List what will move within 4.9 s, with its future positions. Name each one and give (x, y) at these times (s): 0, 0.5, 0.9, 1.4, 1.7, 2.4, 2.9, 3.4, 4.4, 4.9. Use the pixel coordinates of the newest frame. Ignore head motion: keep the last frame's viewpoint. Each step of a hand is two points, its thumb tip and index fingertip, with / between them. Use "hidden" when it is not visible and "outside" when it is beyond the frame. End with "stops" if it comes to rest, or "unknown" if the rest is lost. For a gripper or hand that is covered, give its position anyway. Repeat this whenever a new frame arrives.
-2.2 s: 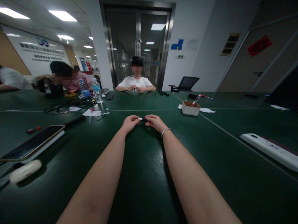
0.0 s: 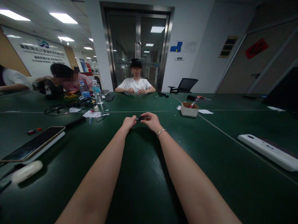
left hand: (136, 117)/(136, 122) (141, 120)/(141, 119) (139, 118)/(140, 118) (141, 119)/(140, 118) (140, 119)/(141, 119) (140, 118)/(141, 119) (141, 120)/(142, 119) (138, 118)/(141, 119) (140, 119)/(141, 118) (141, 122)/(140, 117)

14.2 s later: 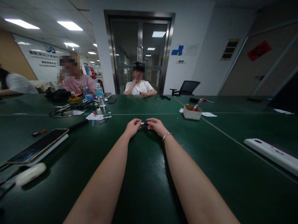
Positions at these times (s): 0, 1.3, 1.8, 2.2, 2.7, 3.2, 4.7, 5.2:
left hand: (141, 122)/(142, 122) (141, 124)/(141, 121) (142, 125)/(142, 122) (141, 122)/(140, 121) (142, 123)/(141, 125) (141, 121)/(140, 127) (141, 122)/(143, 122) (142, 122)/(143, 122)

